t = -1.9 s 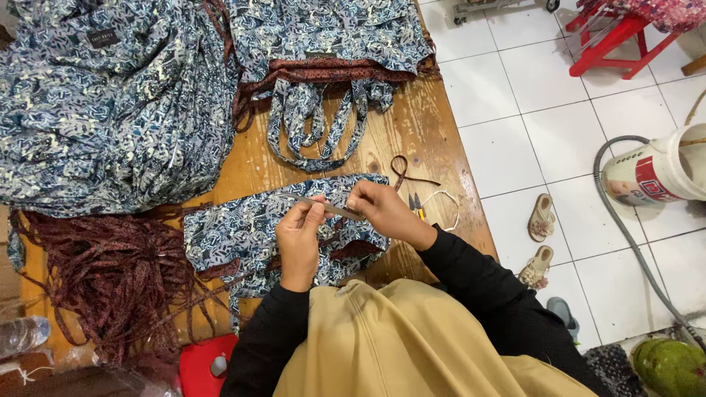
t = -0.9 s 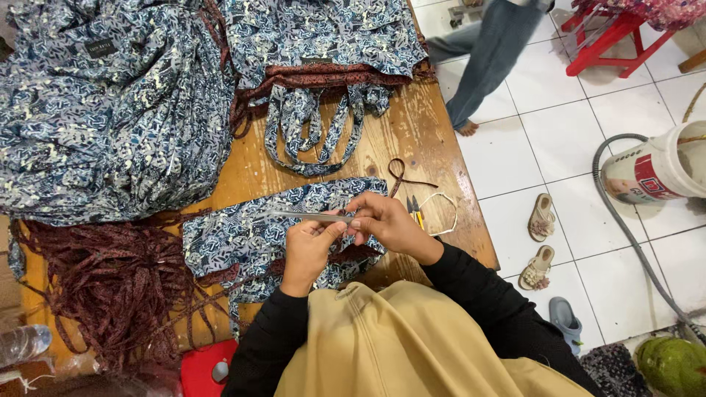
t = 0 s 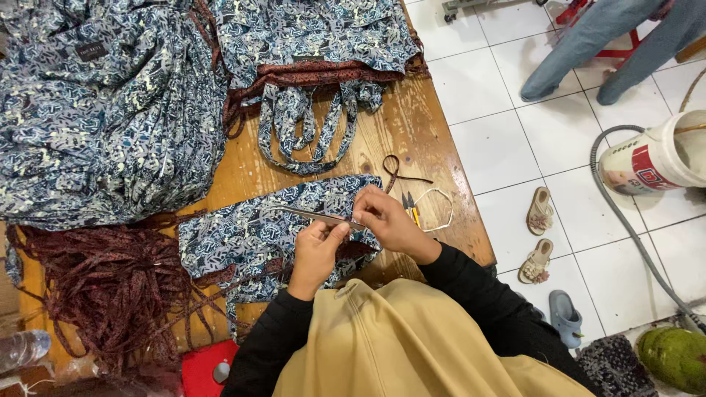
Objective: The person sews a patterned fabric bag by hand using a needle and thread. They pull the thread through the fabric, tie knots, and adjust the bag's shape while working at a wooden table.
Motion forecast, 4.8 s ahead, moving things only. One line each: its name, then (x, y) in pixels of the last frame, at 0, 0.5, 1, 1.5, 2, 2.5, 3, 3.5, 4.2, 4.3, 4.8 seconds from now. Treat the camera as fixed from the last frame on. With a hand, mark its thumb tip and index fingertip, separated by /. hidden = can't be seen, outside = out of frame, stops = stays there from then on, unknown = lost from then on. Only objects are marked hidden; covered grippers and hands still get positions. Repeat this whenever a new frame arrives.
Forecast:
blue patterned fabric bag: (267, 238) (267, 238) (267, 238) (267, 238) (289, 233) (291, 233) stops
long metal threading needle: (318, 216) (317, 210) (314, 218) (358, 230) (438, 208) (396, 211) (386, 210) (386, 209) (395, 233) stops
maroon fabric drawstring: (226, 290) (231, 288) (233, 288) (268, 276) (400, 267) (393, 270) (387, 273) (391, 269) stops
left hand: (344, 225)/(347, 224) (338, 222)/(342, 219) (347, 225)/(350, 222) (378, 243)/(373, 248) (355, 239)/(339, 251) (357, 233)/(353, 238) (360, 227)/(364, 227) stops
right hand: (355, 217)/(357, 221) (358, 219)/(359, 224) (359, 221)/(361, 223) (373, 236)/(374, 233) (451, 225)/(446, 223) (395, 225)/(397, 227) (381, 223)/(380, 227) (384, 220)/(385, 220) (409, 239)/(409, 237) stops

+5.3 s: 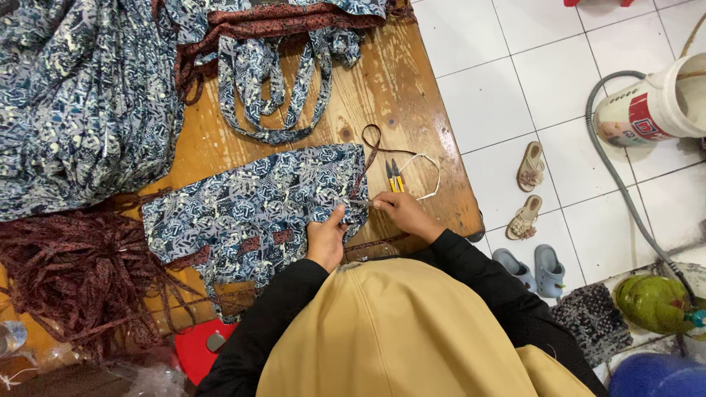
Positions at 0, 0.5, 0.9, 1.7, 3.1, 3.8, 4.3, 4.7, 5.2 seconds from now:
blue patterned fabric bag: (258, 212) (254, 211) (256, 210) (256, 214) (252, 224) (256, 228) (258, 231) (262, 232) (267, 236)
long metal threading needle: (362, 202) (351, 208) (348, 204) hidden hidden hidden hidden hidden hidden
maroon fabric drawstring: (373, 243) (370, 242) (368, 242) (183, 303) (185, 310) (199, 312) stops
left hand: (340, 208)/(338, 205) (314, 214)/(319, 216) (311, 213)/(314, 214) (317, 208)/(319, 209) (305, 216)/(311, 216) (324, 214)/(328, 223) (306, 220)/(307, 222) (292, 224)/(295, 225) (317, 224)/(326, 233)
right hand: (375, 204)/(376, 205) (367, 207)/(368, 211) (362, 205)/(362, 206) (344, 201)/(362, 203) (344, 204)/(351, 201) (322, 214)/(337, 210) (310, 217)/(332, 210) (306, 218)/(331, 209) (306, 223)/(332, 211)

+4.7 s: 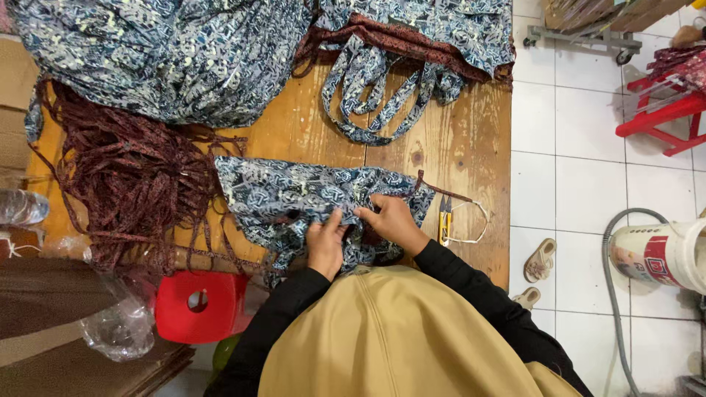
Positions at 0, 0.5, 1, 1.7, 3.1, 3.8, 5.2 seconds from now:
blue patterned fabric bag: (318, 207) (322, 212) (329, 217) (324, 216) (323, 221) stops
maroon fabric drawstring: (226, 257) (224, 261) (218, 264) (218, 271) (206, 270) stops
left hand: (337, 214)/(338, 215) (359, 222)/(362, 233) (294, 225)/(293, 237) (312, 215)/(311, 211) (311, 227)/(300, 216) (284, 231)/(290, 240) (286, 229)/(294, 235)
right hand: (356, 212)/(379, 213) (353, 216)/(379, 215) (358, 209)/(384, 211) (349, 211)/(372, 213) (344, 224)/(357, 221) (331, 222)/(362, 218) (335, 225)/(346, 229)

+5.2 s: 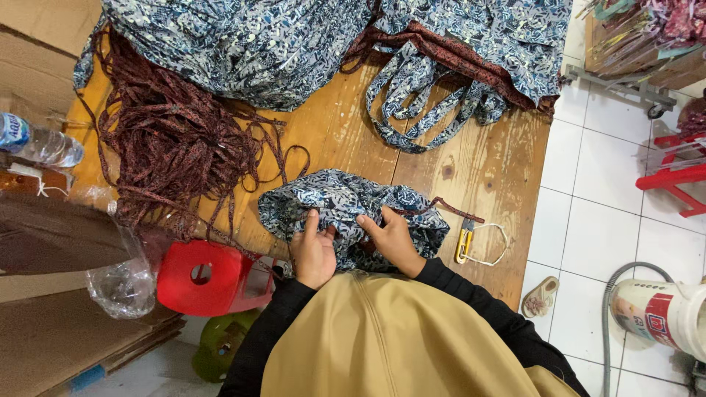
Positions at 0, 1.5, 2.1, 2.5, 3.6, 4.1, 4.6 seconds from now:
left hand: (310, 214)/(317, 222) (310, 218)/(319, 215) (317, 219)/(318, 216) (317, 220)/(314, 213) (318, 222)/(313, 216) (322, 222)/(329, 215) (324, 222)/(327, 217)

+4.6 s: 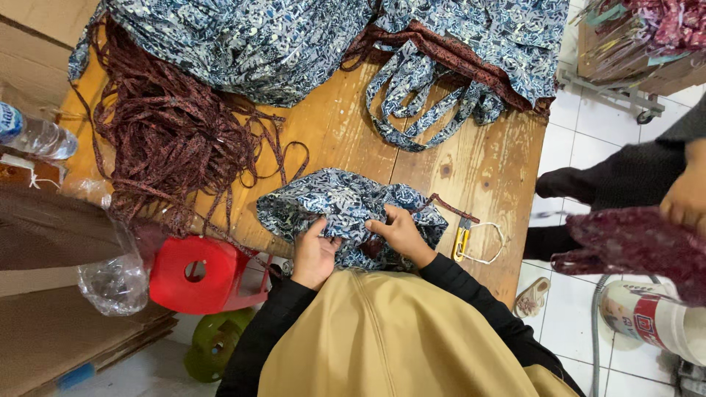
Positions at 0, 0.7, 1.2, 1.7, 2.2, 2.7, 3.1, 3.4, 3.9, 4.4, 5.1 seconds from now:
long metal threading needle: hidden hidden hidden hidden hidden (305, 217) (264, 206) (224, 203) (170, 202) (250, 184) (366, 129)
maroon fabric drawstring: (226, 235) (225, 235) (223, 235) (223, 237) (228, 234) (231, 238) (212, 223) (251, 202) (243, 207) (262, 202) (211, 192)
left hand: (322, 220)/(326, 215) (324, 223)/(316, 213) (335, 222)/(332, 213) (318, 222)/(320, 223) (310, 218)/(313, 215) (293, 214)/(297, 213) (247, 203)/(251, 204) (184, 201)/(187, 199) (97, 213)/(100, 206) (243, 189)/(221, 168) (174, 190)/(182, 188)
right hand: (367, 224)/(380, 226) (366, 224)/(369, 223) (363, 226)/(369, 227) (359, 229)/(368, 228) (368, 213)/(384, 225) (373, 210)/(391, 224) (382, 211)/(396, 222) (391, 209)/(406, 215) (398, 212)/(407, 212) (277, 207)/(276, 200) (375, 145)/(377, 144)

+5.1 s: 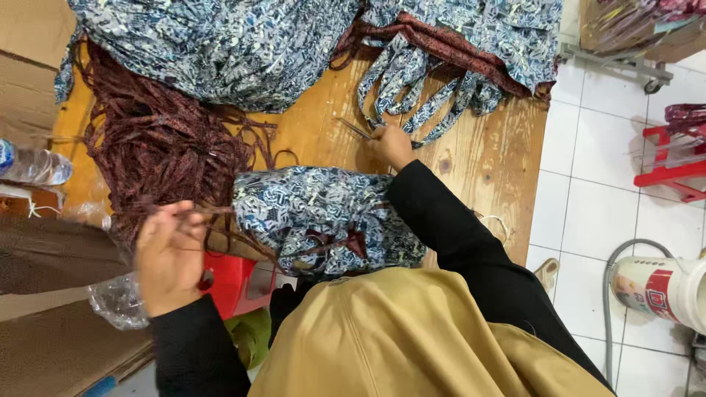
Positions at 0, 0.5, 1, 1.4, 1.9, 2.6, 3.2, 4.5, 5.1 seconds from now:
blue patterned fabric bag: (325, 218) (325, 218) (310, 229) (268, 225) (281, 224) (271, 222) (268, 214) (296, 213) (288, 204)
long metal threading needle: (357, 130) (430, 133) (417, 143) stops
maroon fabric drawstring: (204, 211) (156, 207) (141, 208) (120, 201) (139, 201) hidden hidden hidden hidden
left hand: (164, 215)/(172, 213) (109, 207)/(121, 208) (45, 211)/(57, 207) outside/(0, 214) outside (189, 231)/(176, 194) (173, 199)/(180, 180) (172, 165)/(179, 156) (175, 162)/(182, 159)
right hand: (368, 146)/(371, 144) (432, 152)/(438, 150) (334, 218)/(324, 210) (317, 223)/(315, 203) (344, 205)/(340, 196) (351, 199)/(351, 187) (386, 193)/(389, 187) (438, 178)/(440, 173) (394, 164)/(398, 159)

